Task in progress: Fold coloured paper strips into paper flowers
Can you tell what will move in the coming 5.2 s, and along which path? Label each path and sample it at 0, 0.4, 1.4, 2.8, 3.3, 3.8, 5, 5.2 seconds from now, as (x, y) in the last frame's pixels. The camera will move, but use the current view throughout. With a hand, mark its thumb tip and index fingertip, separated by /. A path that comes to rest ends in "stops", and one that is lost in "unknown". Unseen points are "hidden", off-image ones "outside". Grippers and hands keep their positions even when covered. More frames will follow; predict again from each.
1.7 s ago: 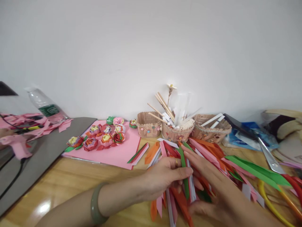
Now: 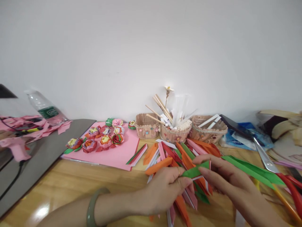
stack of folded green, red, pink and white paper strips: (194, 172) (188, 175) (120, 176) (126, 148) stops
stack of folded paper strips with green outer strip: hidden hidden hidden hidden (198, 191) (202, 153) (167, 161) (159, 152)
left hand: (196, 177)/(192, 194) (182, 179)/(179, 184) (115, 179)/(109, 180) (124, 148)/(122, 147) unknown
right hand: (198, 165)/(191, 165) (192, 169)/(186, 169) (188, 167)/(183, 167) (197, 158)/(194, 157) (198, 181)/(199, 188) (204, 158)/(207, 165) (208, 152)/(208, 156) (206, 158)/(205, 161)

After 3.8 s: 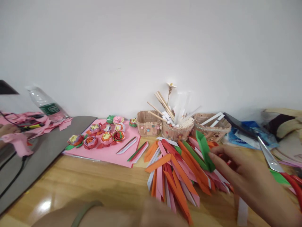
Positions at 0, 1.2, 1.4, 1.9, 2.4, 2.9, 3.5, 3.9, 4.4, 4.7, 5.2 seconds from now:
stack of folded paper strips with green outer strip: (205, 151) (170, 158) (162, 149) (161, 146) (172, 153) (175, 157) (172, 158) (174, 160) (172, 161) (172, 162) (179, 172)
left hand: (182, 214)/(181, 197) (172, 152)/(170, 158) (162, 141)/(161, 146) (162, 139)/(161, 144) (174, 151)/(178, 152) (179, 158)/(182, 158) (182, 161)/(179, 164) (184, 164)/(182, 166) (179, 158)/(180, 156) (179, 158)/(179, 159) (185, 167)/(186, 169)
right hand: (208, 156)/(210, 163) (212, 150)/(211, 154) (209, 156)/(208, 160) (186, 162)/(175, 155) (190, 169)/(178, 162) (192, 172)/(174, 164) (186, 175)/(177, 169) (189, 174)/(175, 164) (201, 159)/(191, 148) (212, 148)/(211, 152) (209, 152)/(211, 158)

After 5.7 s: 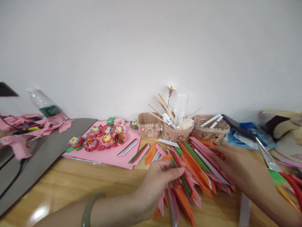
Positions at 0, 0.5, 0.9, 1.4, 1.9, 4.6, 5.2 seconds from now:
stack of folded paper strips with green outer strip: (181, 172) (180, 169) (180, 165) (177, 159) (176, 158) (175, 161) (182, 164)
left hand: (186, 169)/(188, 169) (186, 167)/(187, 167) (184, 165)/(188, 162) (185, 164)/(189, 156) (185, 164)/(189, 160) (181, 161)/(185, 162) (186, 165)/(190, 160)
right hand: (210, 152)/(208, 153) (211, 157)/(205, 157) (201, 177)/(185, 171) (196, 177)/(181, 172) (196, 181)/(176, 169) (223, 156)/(213, 153) (194, 172)/(186, 171)

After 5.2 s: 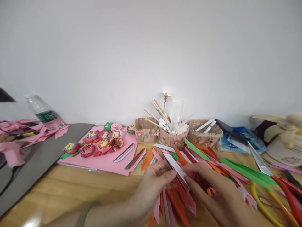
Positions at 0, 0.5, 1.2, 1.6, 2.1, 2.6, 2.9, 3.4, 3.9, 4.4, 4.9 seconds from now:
stack of folded paper strips with green outer strip: (176, 168) (177, 172) (175, 169) (178, 179) (178, 178) (187, 186) (198, 186) (191, 198) (194, 193) (187, 197) (191, 197)
stack of folded green, red, pink and white paper strips: (136, 160) (136, 160) (136, 160) (136, 160) (136, 160) (136, 160) (136, 160) (136, 160) (136, 160) (136, 160) (138, 151)
left hand: (180, 169)/(184, 165) (182, 172)/(188, 166) (182, 172)/(188, 167) (188, 178)/(188, 183) (191, 183)/(189, 188) (200, 195)/(193, 205) (205, 198)/(195, 211) (192, 203)/(185, 221) (201, 200)/(197, 217) (180, 194)/(180, 202) (133, 157)/(135, 153)
right hand: (187, 176)/(180, 175) (187, 177)/(172, 174) (187, 181)/(172, 165) (185, 188)/(177, 158) (189, 175)/(182, 151) (184, 179)/(188, 189) (200, 177)/(198, 187) (197, 198)/(186, 194) (199, 185)/(195, 193) (192, 187)/(191, 202) (196, 184)/(190, 192)

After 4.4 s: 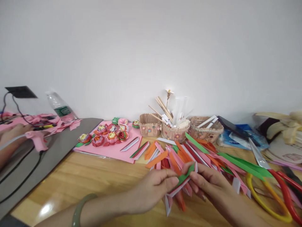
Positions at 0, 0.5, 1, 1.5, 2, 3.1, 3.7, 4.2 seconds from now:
stack of folded paper strips with green outer strip: (184, 178) (187, 179) (184, 176) (183, 175) (184, 174) (197, 173) (204, 165) (208, 166)
stack of folded green, red, pink and white paper strips: (140, 151) (142, 144) (143, 154) (146, 151) (154, 150) (146, 161) (145, 159) (190, 168)
left hand: (178, 175)/(178, 184) (138, 148)/(140, 145) (139, 142)/(140, 144) (139, 154)/(141, 157) (150, 150)/(150, 152) (142, 158)/(143, 159) (140, 158)/(141, 163) (177, 175)/(178, 172)
right hand: (188, 169)/(187, 184) (192, 168)/(187, 176) (188, 164)/(190, 176) (186, 164)/(187, 176) (188, 166)/(186, 174) (199, 153)/(192, 161) (192, 156)/(195, 167) (186, 161)/(189, 170)

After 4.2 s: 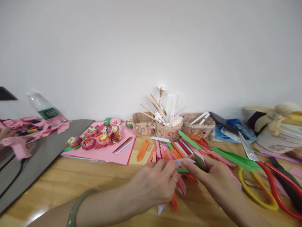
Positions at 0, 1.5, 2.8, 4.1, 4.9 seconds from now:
stack of folded paper strips with green outer strip: (200, 163) (214, 162) (185, 186) (204, 162) (203, 164)
stack of folded green, red, pink and white paper strips: (183, 166) (178, 170) (169, 164) (177, 177) (178, 176)
left hand: (170, 174)/(172, 171) (183, 168)/(177, 165) (180, 160)/(177, 151) (180, 178)/(185, 181) (183, 179)/(188, 188)
right hand: (179, 160)/(182, 168) (191, 158)/(190, 157) (173, 199)/(171, 155) (184, 159)/(176, 151) (184, 156)/(187, 167)

